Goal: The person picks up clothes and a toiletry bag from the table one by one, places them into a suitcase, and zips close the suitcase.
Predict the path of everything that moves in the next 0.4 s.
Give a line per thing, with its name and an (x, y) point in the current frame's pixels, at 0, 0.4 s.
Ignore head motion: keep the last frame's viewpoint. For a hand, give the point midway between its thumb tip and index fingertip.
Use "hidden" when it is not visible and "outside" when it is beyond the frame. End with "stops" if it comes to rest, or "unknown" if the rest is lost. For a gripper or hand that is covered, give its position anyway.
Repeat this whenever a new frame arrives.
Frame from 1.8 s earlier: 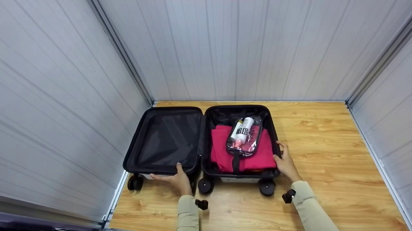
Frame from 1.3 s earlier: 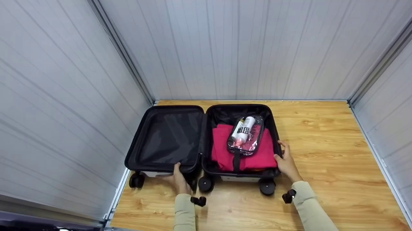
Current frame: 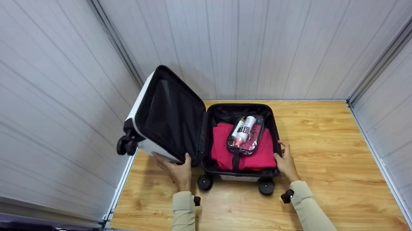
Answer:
white wheeled suitcase with black lining: (207, 132) (226, 129)
left hand: (168, 152) (185, 147)

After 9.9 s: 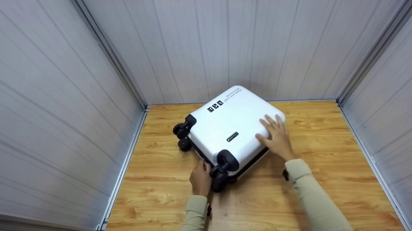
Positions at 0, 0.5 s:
right hand: (255, 127) (265, 116)

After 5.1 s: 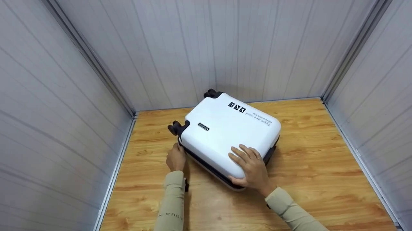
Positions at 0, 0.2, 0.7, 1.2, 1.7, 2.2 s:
left hand: (178, 146) (179, 147) (194, 159) (201, 164) (202, 169) (204, 169)
right hand: (227, 164) (226, 164) (226, 163) (228, 160) (251, 129) (258, 122)

